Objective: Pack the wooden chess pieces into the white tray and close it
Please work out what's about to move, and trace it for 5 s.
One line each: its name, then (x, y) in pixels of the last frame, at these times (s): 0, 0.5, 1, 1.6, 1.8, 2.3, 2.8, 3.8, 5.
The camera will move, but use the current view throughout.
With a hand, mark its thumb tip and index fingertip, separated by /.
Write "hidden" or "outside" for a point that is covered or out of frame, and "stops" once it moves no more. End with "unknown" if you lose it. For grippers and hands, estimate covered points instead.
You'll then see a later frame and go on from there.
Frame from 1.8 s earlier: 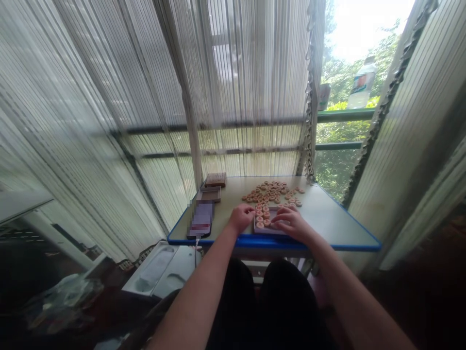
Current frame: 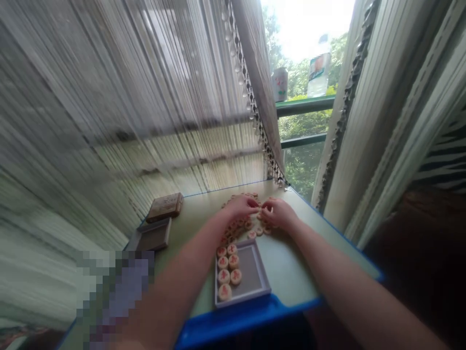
round wooden chess piece with red character: hidden hidden (258, 206) (257, 205) (258, 202) (258, 201) (257, 201) (252, 222) (237, 285)
left hand: (260, 211)/(260, 210) (257, 217)/(259, 216) (257, 206)/(258, 206) (256, 207)/(258, 204) (256, 207)/(259, 198) (258, 206)/(260, 198) (257, 206)/(260, 199) (250, 228)/(254, 216) (227, 286)/(236, 280)
right hand: (263, 211)/(262, 213) (260, 217)/(261, 217) (260, 208)/(260, 204) (260, 209)/(258, 205) (260, 206)/(261, 202) (259, 206)/(261, 201) (259, 205)/(261, 201) (252, 231)/(254, 221) (237, 292)/(239, 274)

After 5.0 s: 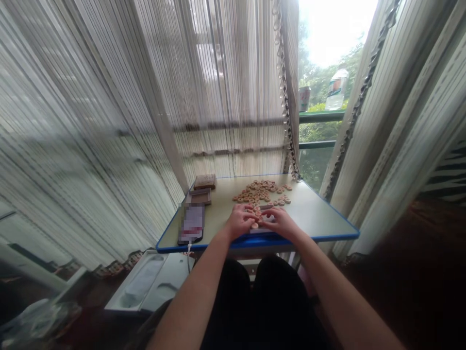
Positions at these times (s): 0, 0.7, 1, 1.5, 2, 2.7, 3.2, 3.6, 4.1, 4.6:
left hand: (253, 220)/(259, 219) (252, 215)/(257, 212) (252, 213)/(257, 212) (252, 214)/(257, 214) (248, 212)/(254, 212) (240, 214)/(246, 219) (241, 215)/(246, 218) stops
right hand: (260, 223)/(260, 217) (262, 217)/(261, 214) (262, 217)/(262, 215) (263, 217)/(262, 216) (265, 220)/(265, 225) (258, 231)/(259, 229) (266, 215)/(266, 224) (265, 215)/(265, 224) (265, 215)/(265, 224) (267, 214)/(264, 216)

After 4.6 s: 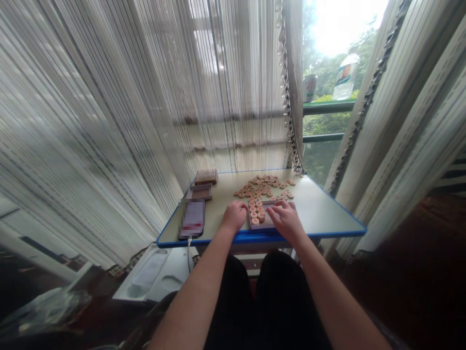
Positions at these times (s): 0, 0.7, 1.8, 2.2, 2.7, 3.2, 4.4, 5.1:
round wooden chess piece with red character: hidden hidden hidden hidden (290, 182) (283, 182) (276, 175) (273, 178)
left hand: (242, 209)/(248, 210) (272, 183)/(274, 182) (276, 188)/(278, 188) (272, 181)/(275, 181) (266, 180)/(271, 181) (264, 179)/(270, 179) (275, 176)/(276, 176) (273, 179)/(274, 179)
right hand: (269, 209)/(266, 212) (281, 177)/(278, 177) (280, 189)/(281, 190) (288, 179)/(286, 179) (291, 181)/(286, 181) (285, 182)/(281, 182) (277, 179)/(276, 175) (275, 180)/(275, 176)

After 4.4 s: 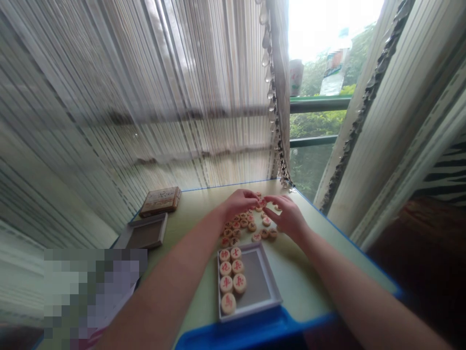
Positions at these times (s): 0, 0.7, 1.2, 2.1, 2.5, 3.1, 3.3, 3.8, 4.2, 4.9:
round wooden chess piece with red character: (262, 202) (259, 215) (251, 283) (260, 293) (261, 294) (260, 297) (259, 298) (255, 299) (251, 301) (246, 305)
left hand: (260, 204)/(262, 203) (260, 220)/(260, 215) (237, 279)/(236, 259) (238, 305)/(239, 286) (237, 303)/(239, 285) (235, 298)/(235, 283) (235, 299)/(235, 283) stops
right hand: (264, 208)/(262, 202) (263, 221)/(262, 211) (257, 298)/(254, 279) (263, 293)/(258, 288) (266, 290)/(262, 293) (266, 291)/(263, 296) (264, 294)/(260, 299) (264, 294)/(264, 300) (262, 301)/(260, 303) (257, 309)/(253, 302)

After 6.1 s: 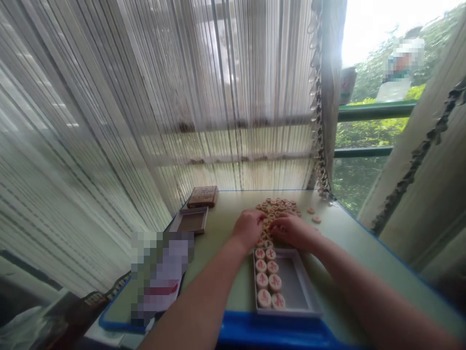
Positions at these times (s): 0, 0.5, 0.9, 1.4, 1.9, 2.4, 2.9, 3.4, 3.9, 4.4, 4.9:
round wooden chess piece with red character: hidden (267, 227) (268, 224) (268, 222) (270, 220) (279, 231) (284, 298) (280, 301) (280, 301) (279, 300) (276, 298)
left hand: (260, 220)/(266, 219) (264, 227)/(269, 226) (267, 227)/(269, 225) (263, 225)/(268, 226) (269, 224)/(271, 219) (269, 243)/(267, 231) (278, 308)/(277, 290) (282, 319)/(283, 305) (281, 316)/(283, 303) (269, 300)/(273, 288) (264, 288)/(259, 263)
right hand: (272, 230)/(269, 230) (272, 228)/(270, 226) (269, 229)/(267, 225) (268, 230)/(269, 226) (272, 224)/(271, 220) (282, 240)/(282, 234) (290, 311)/(288, 295) (287, 309)/(282, 296) (289, 307)/(284, 298) (295, 304)/(288, 296) (301, 294)/(293, 275)

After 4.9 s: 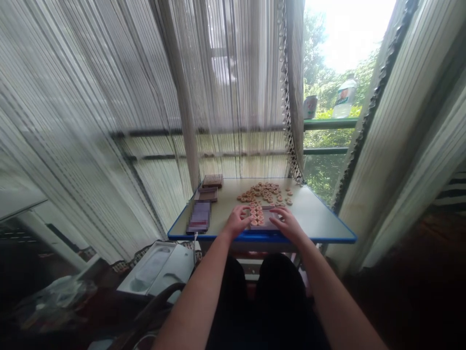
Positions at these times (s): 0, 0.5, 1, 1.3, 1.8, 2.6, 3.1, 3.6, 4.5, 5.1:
round wooden chess piece with red character: hidden hidden hidden hidden hidden hidden (259, 183) (259, 181) (267, 208) (269, 209)
left hand: (253, 217)/(251, 209) (247, 210)/(247, 208) (250, 185)/(251, 183) (252, 191)/(253, 190) (251, 190)/(254, 190) (244, 190)/(249, 189) (247, 184)/(246, 182) (247, 184)/(250, 181) (266, 208)/(268, 208) (269, 207)/(270, 208)
right hand: (271, 217)/(269, 213) (272, 212)/(269, 210) (267, 186)/(265, 186) (265, 191)/(263, 190) (267, 190)/(264, 191) (271, 191)/(268, 191) (259, 181)/(258, 181) (255, 182)/(255, 181) (269, 212)/(268, 209) (272, 210)/(271, 209)

